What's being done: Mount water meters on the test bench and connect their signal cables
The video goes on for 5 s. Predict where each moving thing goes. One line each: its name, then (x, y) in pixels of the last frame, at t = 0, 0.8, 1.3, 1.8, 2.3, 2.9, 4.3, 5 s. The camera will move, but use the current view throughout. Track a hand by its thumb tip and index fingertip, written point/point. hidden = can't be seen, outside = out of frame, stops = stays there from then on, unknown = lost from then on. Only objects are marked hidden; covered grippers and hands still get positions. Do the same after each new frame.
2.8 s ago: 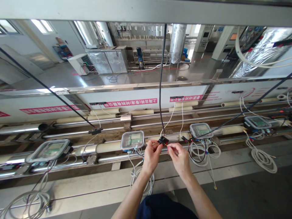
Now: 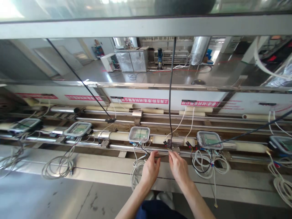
black meter signal cable: (149, 153) (160, 155) stops
black meter signal cable: (65, 155) (65, 155) (65, 155) (73, 149) (76, 146) (71, 156) (66, 163) (61, 162)
left hand: (158, 160)/(158, 154) outside outside (23, 191)/(33, 190) (34, 165)/(44, 164) (38, 160)/(49, 161) (61, 149)/(74, 150) (59, 145)/(66, 149)
right hand: (172, 156)/(168, 153) (76, 210)/(74, 211) (61, 176)/(63, 170) (62, 154)/(68, 148) (63, 146)/(67, 148) (59, 164)/(59, 170) (61, 153)/(65, 159) (59, 149)/(67, 151)

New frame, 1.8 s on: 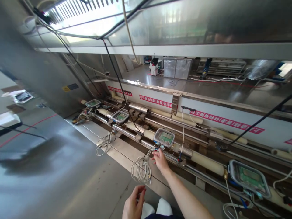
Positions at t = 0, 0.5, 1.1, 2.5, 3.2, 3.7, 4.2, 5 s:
black meter signal cable: (154, 150) (158, 149) (167, 164) (181, 179) (179, 176) (180, 174) (181, 174) (178, 177)
left hand: (144, 190)/(145, 189) (146, 162)/(148, 163) (160, 165)/(164, 167) (196, 168)/(196, 170) (195, 163)/(190, 166) (196, 164)/(193, 165) (190, 164)/(189, 162) (193, 163)/(191, 165)
right hand: (154, 155)/(155, 150) (157, 148)/(157, 150) (173, 177)/(171, 183) (194, 172)/(190, 178) (196, 169)/(192, 169) (196, 169)/(193, 170) (198, 169)/(195, 169) (192, 173)/(188, 175)

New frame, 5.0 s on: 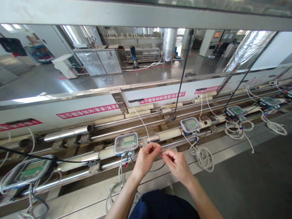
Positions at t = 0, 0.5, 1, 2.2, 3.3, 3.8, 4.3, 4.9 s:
black meter signal cable: (157, 169) (156, 171) (158, 167) (151, 161) (151, 162) (151, 163) (153, 160) (152, 161)
black connector on thick black cable: (173, 118) (173, 118) (173, 118) (154, 139) (153, 141) stops
left hand: (161, 148)/(161, 151) (163, 150)/(162, 154) (162, 143)/(160, 146) (154, 144)/(151, 139) (154, 147)/(149, 145) (154, 147)/(150, 144) (157, 147)/(151, 142) (156, 147)/(149, 144)
right hand: (164, 156)/(162, 161) (163, 157)/(162, 162) (167, 152)/(166, 158) (163, 150)/(162, 152) (158, 149)/(158, 154) (158, 149)/(157, 153) (160, 150)/(159, 154) (157, 151)/(157, 155)

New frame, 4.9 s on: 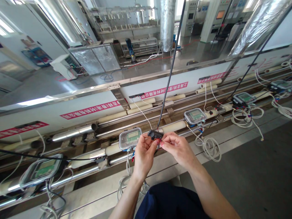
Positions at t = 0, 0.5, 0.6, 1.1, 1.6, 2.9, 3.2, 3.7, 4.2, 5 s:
black meter signal cable: (157, 155) (157, 156) (157, 156) (157, 157) (157, 155) (159, 154) (159, 156) (157, 162) (156, 161) (158, 159)
black connector on thick black cable: (156, 134) (156, 135) (156, 135) (156, 136) (157, 136) (157, 136) (165, 133) (166, 137) (169, 133) (169, 133)
left hand: (160, 141)/(153, 138) (160, 142)/(152, 139) (160, 142)/(153, 140) (160, 142)/(154, 139) (160, 142)/(155, 139) (161, 142)/(156, 138) (159, 142)/(159, 135) (163, 142)/(164, 142) (160, 142)/(161, 138) (154, 143)/(155, 138)
right hand: (162, 144)/(162, 148) (161, 145)/(161, 149) (162, 145)/(162, 150) (162, 145)/(162, 150) (162, 146)/(162, 151) (164, 142)/(164, 144) (160, 149)/(162, 144) (163, 145)/(167, 144) (163, 142)/(164, 147) (164, 139)/(166, 143)

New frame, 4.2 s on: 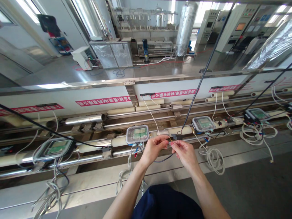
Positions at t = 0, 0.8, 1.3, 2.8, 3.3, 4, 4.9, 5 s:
black meter signal cable: (162, 160) (164, 159) (166, 157) (166, 155) (167, 155) (167, 155) (164, 159) (164, 159)
black terminal clip on white wire: (161, 137) (160, 139) (163, 140) (166, 137) (167, 137) (168, 137) stops
left hand: (169, 142)/(170, 139) (159, 143)/(161, 138) (165, 143)/(164, 139) (167, 139)/(162, 139) (166, 140)/(162, 138) (166, 141)/(166, 146) (168, 139)/(167, 140) (168, 139)/(166, 141)
right hand: (171, 143)/(171, 148) (173, 140)/(173, 144) (175, 140)/(175, 144) (172, 139)/(172, 141) (171, 140)/(171, 142) (173, 140)/(171, 141) (169, 142)/(168, 149) (169, 143)/(167, 149)

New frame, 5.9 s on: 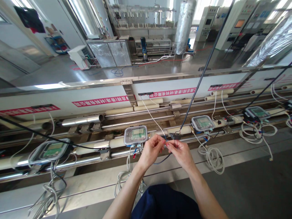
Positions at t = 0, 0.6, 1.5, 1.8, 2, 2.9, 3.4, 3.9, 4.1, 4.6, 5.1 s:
black terminal clip on white wire: (167, 138) (166, 137) (160, 137) (158, 139) (160, 138) (162, 139) stops
left hand: (165, 141)/(163, 144) (166, 142)/(165, 137) (160, 139)/(160, 135) (157, 140)/(158, 136) (160, 140)/(157, 138) (162, 140)/(158, 140) (163, 140)/(159, 141) (163, 141)/(159, 140) (163, 140)/(159, 139) (165, 143)/(161, 138) (165, 141)/(162, 138)
right hand: (167, 144)/(166, 149) (173, 140)/(172, 144) (171, 139)/(169, 141) (169, 141)/(167, 142) (169, 140)/(168, 141) (168, 140)/(167, 140) (168, 142)/(166, 141) (168, 141)/(166, 141) (169, 140)/(167, 140) (168, 144)/(169, 145) (169, 143)/(171, 146)

